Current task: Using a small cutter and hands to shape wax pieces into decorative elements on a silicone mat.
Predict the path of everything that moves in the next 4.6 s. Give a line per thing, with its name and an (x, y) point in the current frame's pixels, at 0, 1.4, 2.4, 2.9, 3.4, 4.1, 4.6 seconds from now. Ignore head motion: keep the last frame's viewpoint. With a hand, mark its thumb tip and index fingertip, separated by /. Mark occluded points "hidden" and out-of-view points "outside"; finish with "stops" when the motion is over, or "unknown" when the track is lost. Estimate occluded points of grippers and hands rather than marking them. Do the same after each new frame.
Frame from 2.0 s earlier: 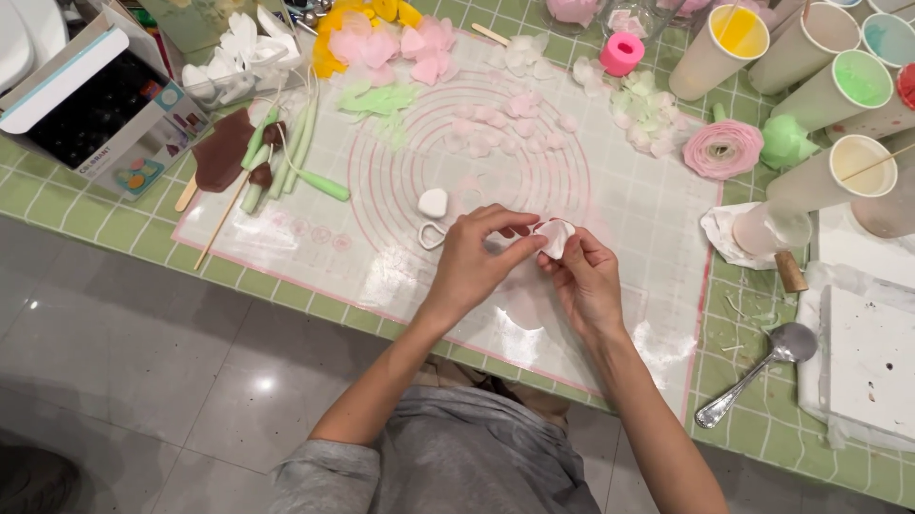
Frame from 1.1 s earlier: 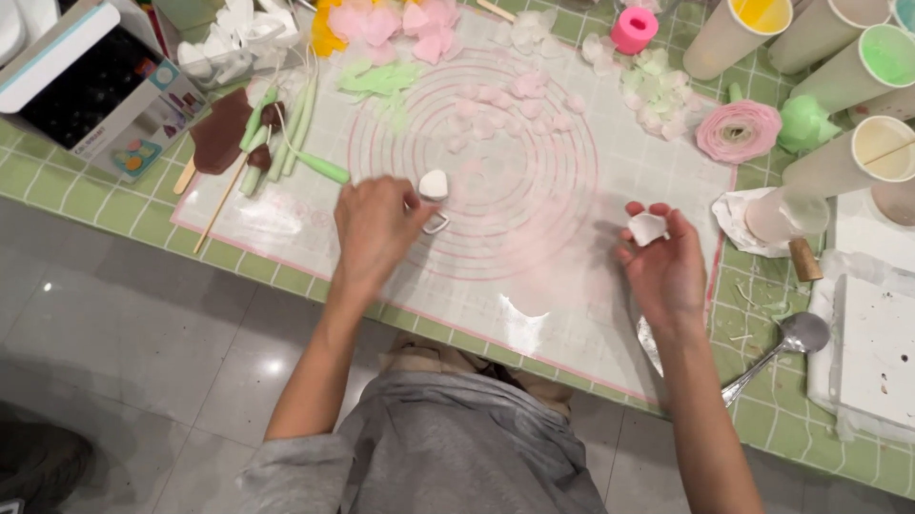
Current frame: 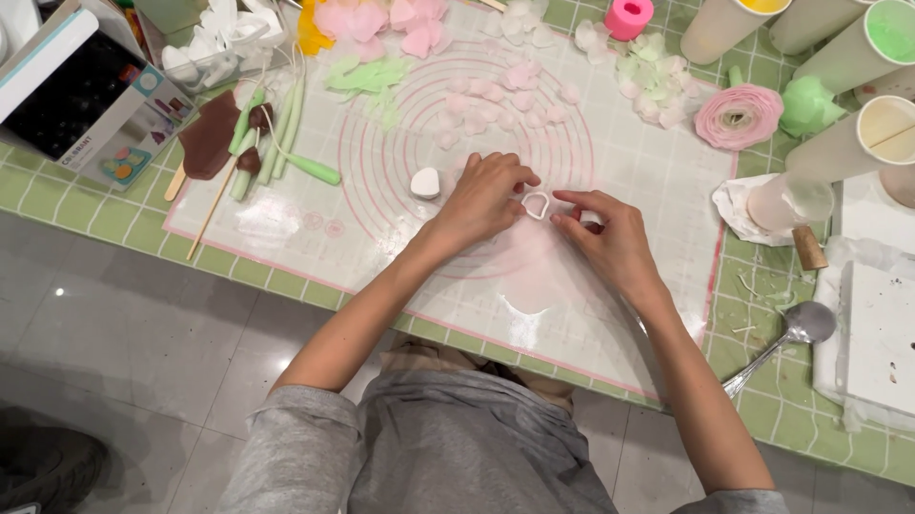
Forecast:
white petal-shaped ring cutter: (535, 204) hidden (540, 205) (542, 210) (545, 214) (537, 207) (544, 178)
left hand: (522, 214)/(535, 189) (532, 202)/(521, 197) (537, 216)/(529, 198) (539, 218)/(530, 201) (534, 225)/(543, 201) (533, 220)/(540, 207) (553, 184)/(558, 192)
right hand: (556, 220)/(555, 194) (537, 219)/(537, 210) (543, 239)/(551, 198) (542, 245)/(549, 204) (542, 245)/(551, 206) (540, 243)/(549, 203) (558, 208)/(558, 174)

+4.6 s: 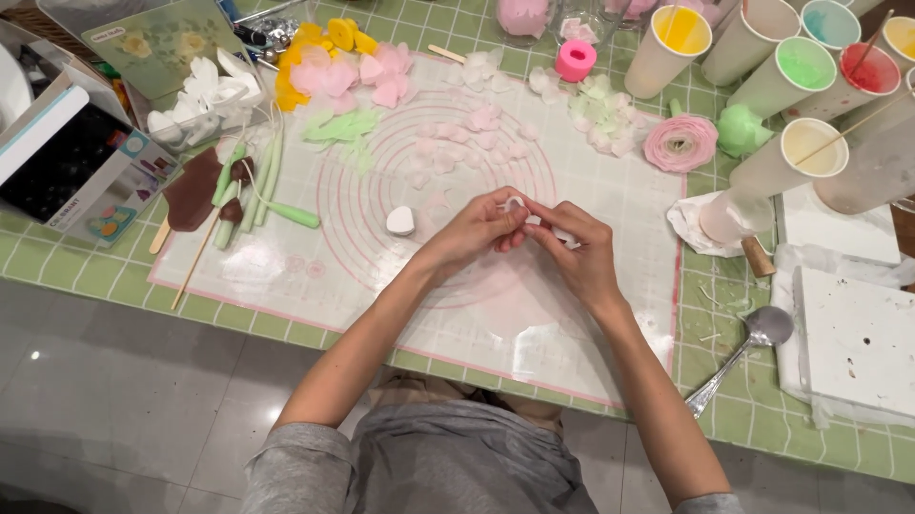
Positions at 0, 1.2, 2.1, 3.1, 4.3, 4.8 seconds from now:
white petal-shaped ring cutter: (515, 206) (516, 229) (448, 215) stops
white petal mold half, cupped: hidden (567, 245) (551, 238) (531, 227) (545, 220) (545, 237)
white petal mold half, flat-backed: (400, 220) (400, 220) (400, 220) (400, 220) (535, 216) (541, 232)
thin pale pink wax petal: hidden (526, 231) (537, 216) (530, 226) hidden hidden
left hand: (524, 210)/(530, 217) (519, 234)/(516, 226) (527, 218)/(520, 215) (483, 209)/(477, 195) (532, 240)/(536, 188) (535, 241)/(539, 229)
right hand: (531, 232)/(528, 201) (535, 236)/(528, 233) (576, 212)/(539, 210) (554, 223)/(526, 214) (550, 225)/(536, 209) (550, 237)/(539, 212)

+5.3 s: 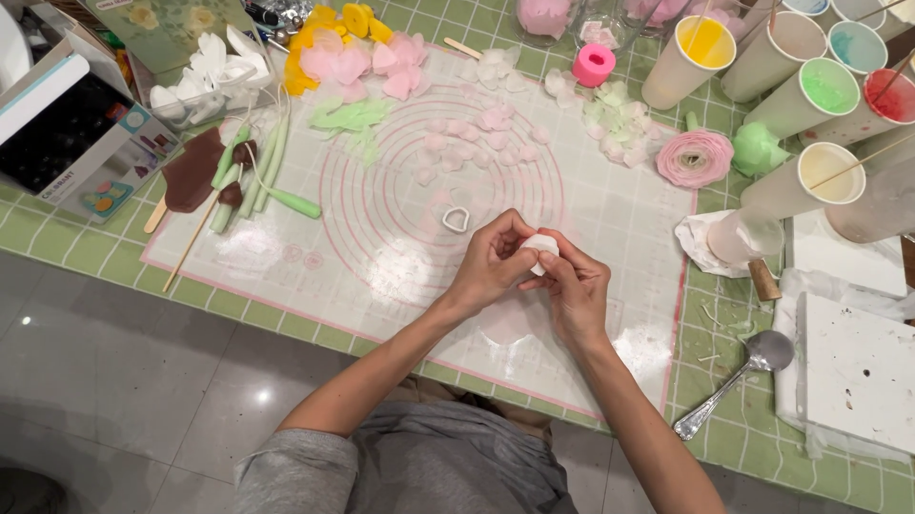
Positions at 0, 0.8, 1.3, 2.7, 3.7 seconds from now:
white petal-shaped ring cutter: (455, 220) (455, 220) (455, 220) (455, 220) (469, 203)
white petal mold half, cupped: (540, 256) (544, 244) (547, 240) (542, 240) (630, 237)
white petal mold half, flat-backed: (539, 251) (541, 240) (544, 236) (393, 209) (393, 209)
left hand: (532, 252)/(531, 246) (541, 257)/(534, 238) (543, 259)/(533, 207) (511, 238)/(510, 230) (475, 224)/(474, 197)
right hand: (549, 254)/(540, 229) (552, 247)/(541, 223) (554, 239)/(542, 216) (551, 241)/(541, 235) (602, 231)/(597, 224)

